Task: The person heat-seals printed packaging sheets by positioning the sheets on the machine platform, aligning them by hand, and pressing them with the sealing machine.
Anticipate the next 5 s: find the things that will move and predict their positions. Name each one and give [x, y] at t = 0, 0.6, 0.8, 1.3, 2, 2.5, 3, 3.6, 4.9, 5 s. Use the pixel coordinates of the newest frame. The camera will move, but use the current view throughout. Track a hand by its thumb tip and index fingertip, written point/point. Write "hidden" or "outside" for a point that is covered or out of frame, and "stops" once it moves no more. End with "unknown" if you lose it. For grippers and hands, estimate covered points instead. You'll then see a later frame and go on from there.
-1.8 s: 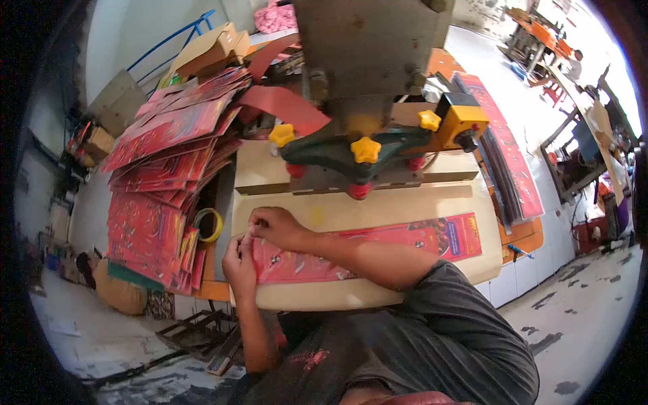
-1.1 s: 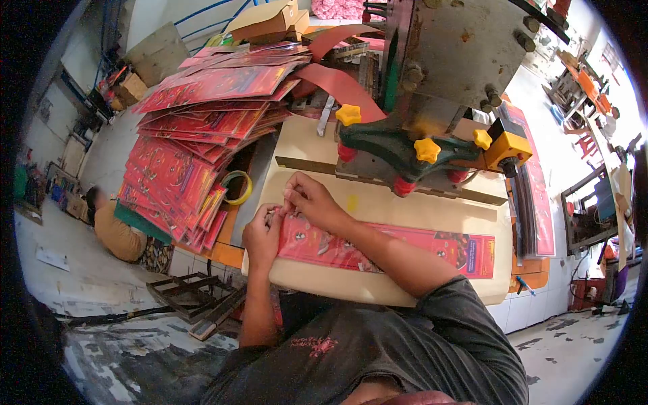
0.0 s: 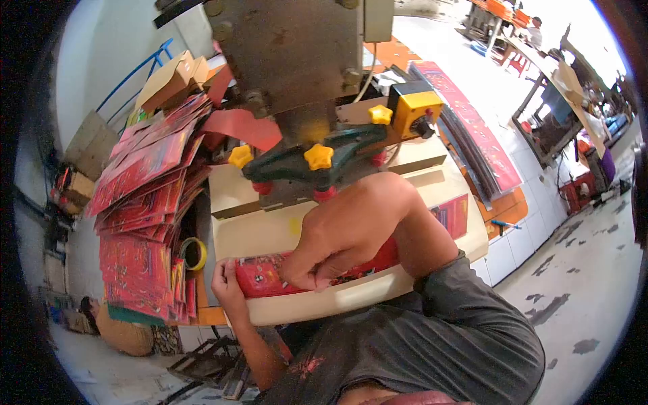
red printed packaging sheet: [362, 262] [351, 253] [343, 259] [315, 282] [296, 307] [283, 325] [296, 281] [300, 277] [317, 266] [318, 266]
thin clear plastic strip: hidden hidden [474, 192] [492, 201] [489, 219] [485, 235] hidden hidden hidden hidden
left hand: [229, 260]/[235, 264] [235, 259]/[235, 263] [220, 267]/[225, 271] [154, 304]/[162, 299] unknown
right hand: [321, 289]/[321, 277] [584, 216]/[574, 207] [594, 171]/[585, 170] [613, 178]/[603, 175] unknown

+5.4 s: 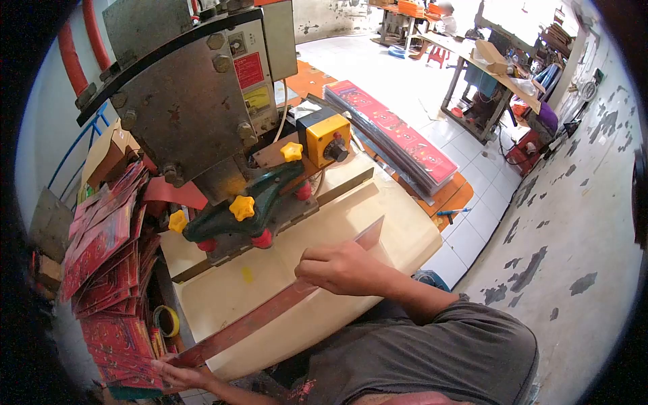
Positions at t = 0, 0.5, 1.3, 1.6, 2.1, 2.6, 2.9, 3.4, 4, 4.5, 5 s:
red printed packaging sheet: [282, 301] [283, 306] [276, 287] [287, 290] [287, 293] [291, 284] [284, 277] stops
left hand: [152, 365]/[167, 357] [148, 371]/[155, 364] [153, 353]/[148, 347] [163, 356]/[164, 348] [164, 357]/[160, 349] [162, 351]/[173, 346] [167, 334]/[166, 330] [172, 328]/[171, 324] [173, 326]/[171, 322] [177, 324]/[176, 323] [178, 323]/[178, 323]
right hand: [311, 277]/[306, 273] [360, 226]/[359, 224] [405, 311]/[392, 317] [380, 241]/[370, 235] [369, 216]/[364, 197] [370, 220]/[373, 225] [367, 222]/[372, 229] [368, 220]/[370, 226] [371, 216]/[374, 224] stops

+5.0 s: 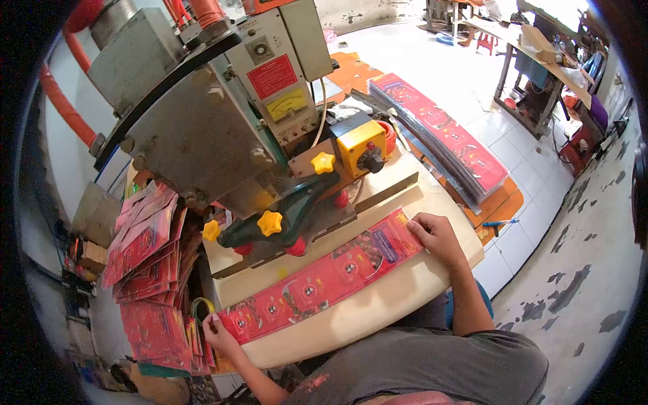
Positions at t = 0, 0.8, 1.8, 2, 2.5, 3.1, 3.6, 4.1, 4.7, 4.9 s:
red printed packaging sheet: [322, 282] [329, 280] [299, 298] [301, 298] [296, 306] [214, 359] [214, 365] [201, 359] [203, 351] [202, 350]
left hand: [213, 315]/[214, 315] [213, 317]/[213, 317] [209, 320]/[209, 316] [208, 321]/[208, 317] [180, 360]/[178, 333] [171, 358]/[170, 343] [176, 359]/[175, 341] [173, 352]/[170, 340] [177, 348]/[173, 336] [180, 346]/[176, 333]
right hand: [411, 224]/[415, 231] [413, 224]/[416, 229] [414, 222]/[423, 232] [425, 221]/[417, 223] [463, 209]/[447, 199] [342, 354]/[335, 350] [348, 362]/[341, 359] [353, 362]/[344, 359] [353, 359]/[347, 357] [347, 361]/[342, 358]

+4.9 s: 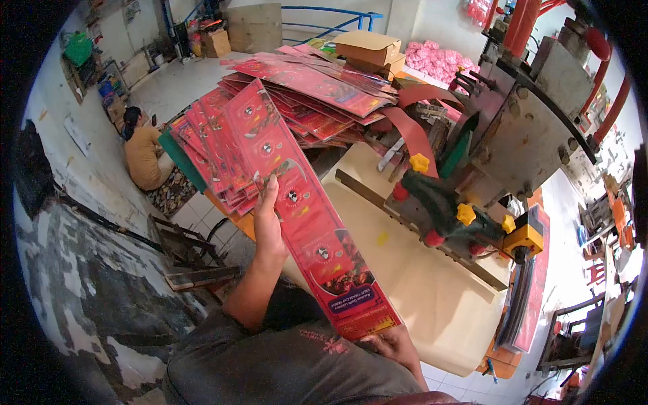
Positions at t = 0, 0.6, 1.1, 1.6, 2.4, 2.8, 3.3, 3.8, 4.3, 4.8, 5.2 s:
red printed packaging sheet: [302, 211] [313, 214] [325, 205] [291, 91] [310, 74] [330, 80] stops
left hand: [271, 180]/[278, 169] [266, 187]/[276, 177] [285, 188]/[294, 186] [250, 71]/[254, 69] [301, 91]/[299, 83] [304, 109]/[305, 93] [317, 215]/[323, 210] [391, 302]/[398, 299] stops
right hand: [363, 338]/[360, 332] [383, 293]/[383, 303] [407, 293]/[406, 307] [406, 299]/[408, 304] [409, 301]/[410, 305] [414, 302]/[415, 305] [422, 312]/[419, 314] [522, 334]/[519, 334] [525, 345]/[518, 350] [524, 349]/[519, 349] [530, 350]/[530, 344]

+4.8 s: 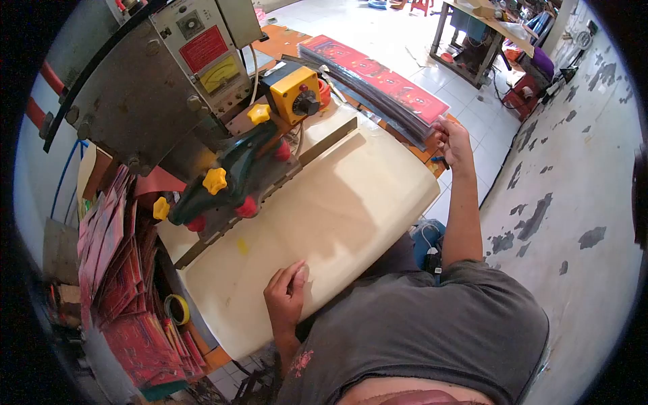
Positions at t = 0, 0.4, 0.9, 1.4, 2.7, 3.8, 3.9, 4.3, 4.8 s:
red printed packaging sheet: [380, 73] [380, 70] [381, 67] [399, 62] [333, 198] [278, 241] [278, 238] [297, 243] [309, 263]
left hand: [302, 272]/[301, 263] [299, 271]/[299, 263] [298, 273]/[297, 264] [297, 272]/[297, 264] [223, 319]/[230, 284] [185, 340]/[185, 335] [184, 339]/[186, 335] [181, 338]/[181, 332] [181, 336]/[180, 327]
right hand: [441, 117]/[438, 121] [446, 112]/[439, 108] [431, 91]/[428, 93] [463, 113]/[454, 107] [481, 145]/[465, 134] [410, 152]/[392, 144] [414, 151]/[397, 143] [427, 146]/[413, 136] [427, 152]/[412, 144]

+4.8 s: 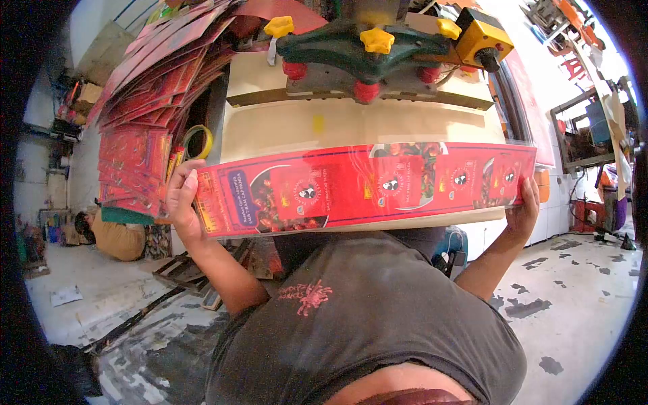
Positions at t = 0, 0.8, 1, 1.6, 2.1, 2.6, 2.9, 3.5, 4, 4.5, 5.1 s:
red printed packaging sheet: [370, 185] [375, 177] [392, 168] [402, 174] [389, 178] [376, 178] [373, 170] [368, 182] [323, 149] [311, 160] [315, 159]
left hand: [190, 173]/[197, 162] [186, 162]/[194, 159] [188, 158]/[195, 156] [191, 158]/[201, 158] [190, 157]/[198, 158] [188, 153]/[197, 152] [190, 153]/[198, 153] [189, 157]/[198, 153] [258, 193]/[260, 150] [294, 187]/[286, 163] [299, 189]/[286, 161]
right hand: [528, 183]/[520, 166] [523, 181]/[514, 157] [524, 161]/[511, 141] [520, 150]/[505, 135] [515, 151]/[506, 142] [518, 153]/[508, 145] [517, 153]/[509, 150] [518, 150]/[512, 154] [495, 156]/[490, 152] [394, 160]/[397, 135] [371, 148]/[382, 137]

